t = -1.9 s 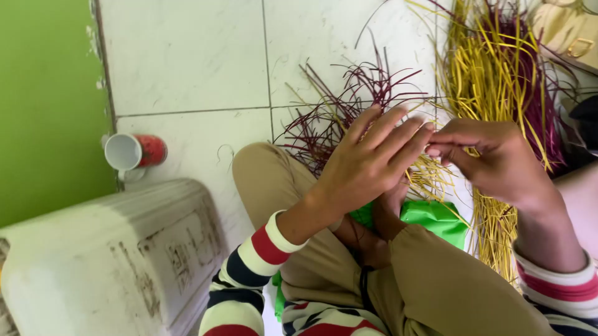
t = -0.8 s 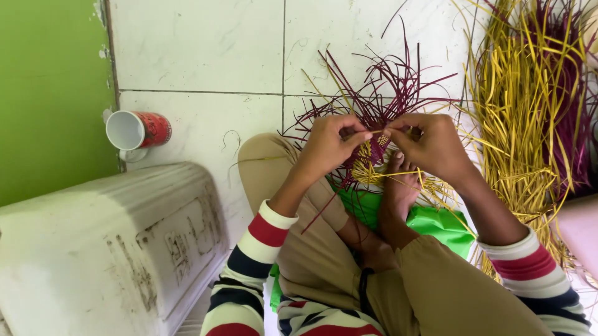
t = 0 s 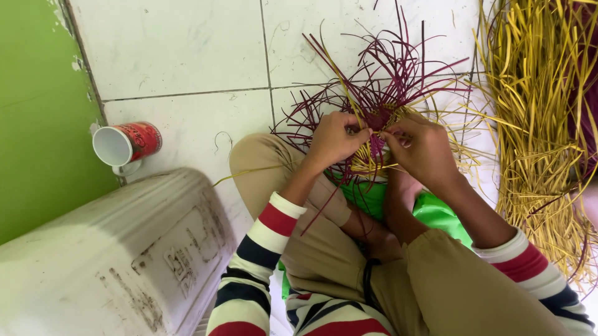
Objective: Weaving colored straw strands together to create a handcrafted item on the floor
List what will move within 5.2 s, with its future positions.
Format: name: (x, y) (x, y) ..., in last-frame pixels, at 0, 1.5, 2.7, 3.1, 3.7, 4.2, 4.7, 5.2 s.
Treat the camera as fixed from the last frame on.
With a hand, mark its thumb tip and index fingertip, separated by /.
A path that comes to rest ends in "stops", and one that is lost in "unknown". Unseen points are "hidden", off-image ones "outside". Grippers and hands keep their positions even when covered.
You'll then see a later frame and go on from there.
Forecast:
maroon and yellow woven straw piece: (377, 135) (372, 138) (366, 142) (370, 137) (368, 140) (371, 143) stops
left hand: (371, 132)/(368, 131) (370, 131)/(363, 133) (368, 133)/(363, 135) (368, 137)/(363, 141) (367, 135)/(367, 135) (369, 137)/(372, 135) (371, 139)/(372, 135) (369, 142)/(363, 142)
right hand: (385, 136)/(387, 131) (396, 132)/(404, 131) (386, 152)/(382, 150) (375, 151)/(374, 152) (375, 131)/(376, 128) (402, 93)/(404, 85) (381, 142)/(372, 88) (375, 141)/(383, 146)

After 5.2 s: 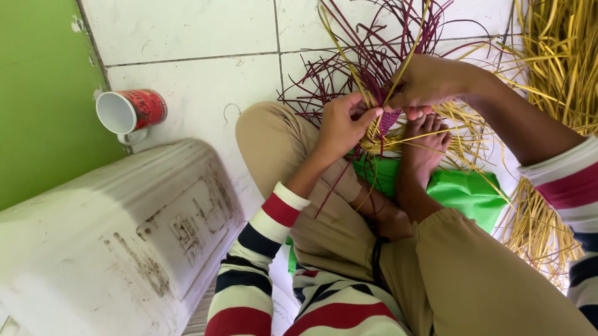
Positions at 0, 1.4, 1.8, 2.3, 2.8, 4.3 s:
left hand: (383, 111)/(377, 111) (370, 119)/(369, 120) (375, 118)/(369, 117) (372, 114)/(373, 115) (373, 110)/(374, 111) (383, 109)/(382, 102)
right hand: (390, 110)/(399, 116) (387, 116)/(401, 119) (391, 114)/(406, 117) (394, 114)/(403, 119) (396, 106)/(387, 109) (389, 98)/(382, 97)

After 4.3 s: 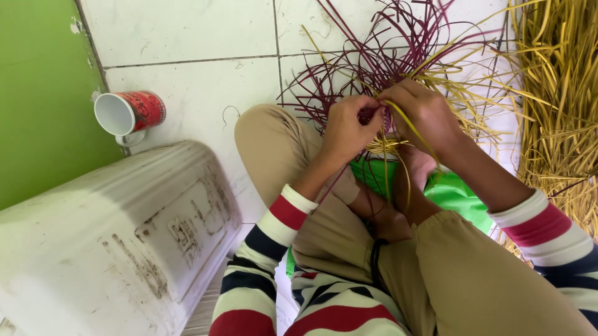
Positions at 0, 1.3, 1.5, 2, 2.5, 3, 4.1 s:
right hand: (387, 100)/(381, 99) (386, 120)/(389, 118) (383, 121)/(393, 122) (388, 124)/(397, 130) (387, 125)/(393, 123) (386, 122)/(391, 119) (401, 130)/(406, 131)

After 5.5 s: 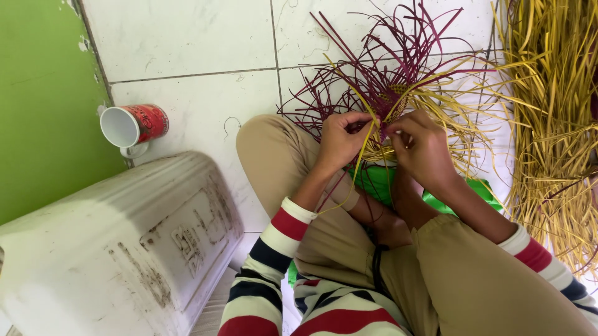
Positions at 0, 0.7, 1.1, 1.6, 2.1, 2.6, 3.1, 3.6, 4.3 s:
right hand: (391, 134)/(389, 131) (392, 132)/(389, 127) (401, 97)/(384, 118) (385, 118)/(382, 113) (386, 114)/(383, 111) (378, 114)/(377, 108) (382, 130)/(382, 128) (370, 132)/(378, 122) (466, 72)/(405, 106)

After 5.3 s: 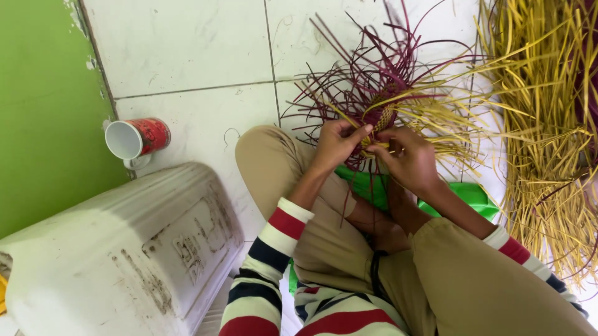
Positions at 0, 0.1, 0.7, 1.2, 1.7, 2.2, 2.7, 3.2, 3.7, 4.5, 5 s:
yellow straw strand: hidden hidden hidden hidden hidden hidden hidden hidden outside (399, 156) (392, 137)
left hand: (374, 125)/(369, 131) (373, 127)/(370, 133) (369, 120)/(366, 127) (374, 122)/(367, 127) (369, 122)/(368, 119) (373, 126)/(368, 129) (374, 124)/(371, 127) (375, 125)/(371, 126) (373, 128)/(350, 130) (307, 163)/(302, 159) (386, 140)/(386, 137)
right hand: (367, 146)/(377, 135) (370, 141)/(374, 134) (374, 143)/(373, 141) (369, 143)/(374, 134) (407, 191)/(400, 178) (538, 101)/(548, 97) (402, 153)/(410, 149) (440, 161)/(441, 156) outside (470, 139)/(471, 137) (404, 143)/(399, 109)

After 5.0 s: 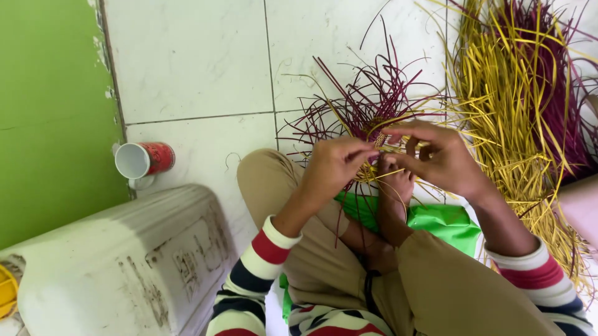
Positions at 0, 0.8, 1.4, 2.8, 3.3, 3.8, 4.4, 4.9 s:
left hand: (376, 155)/(376, 152) (364, 144)/(362, 143) (369, 140)/(369, 142) (365, 141)/(360, 140) (368, 143)/(360, 146) (364, 145)/(358, 152) stops
right hand: (391, 157)/(386, 129) (373, 141)/(377, 142) (376, 140)/(375, 143) (362, 152)/(362, 154) (376, 162)/(376, 163) (366, 140)/(369, 140) (370, 156)/(368, 154) (372, 146)/(369, 145)

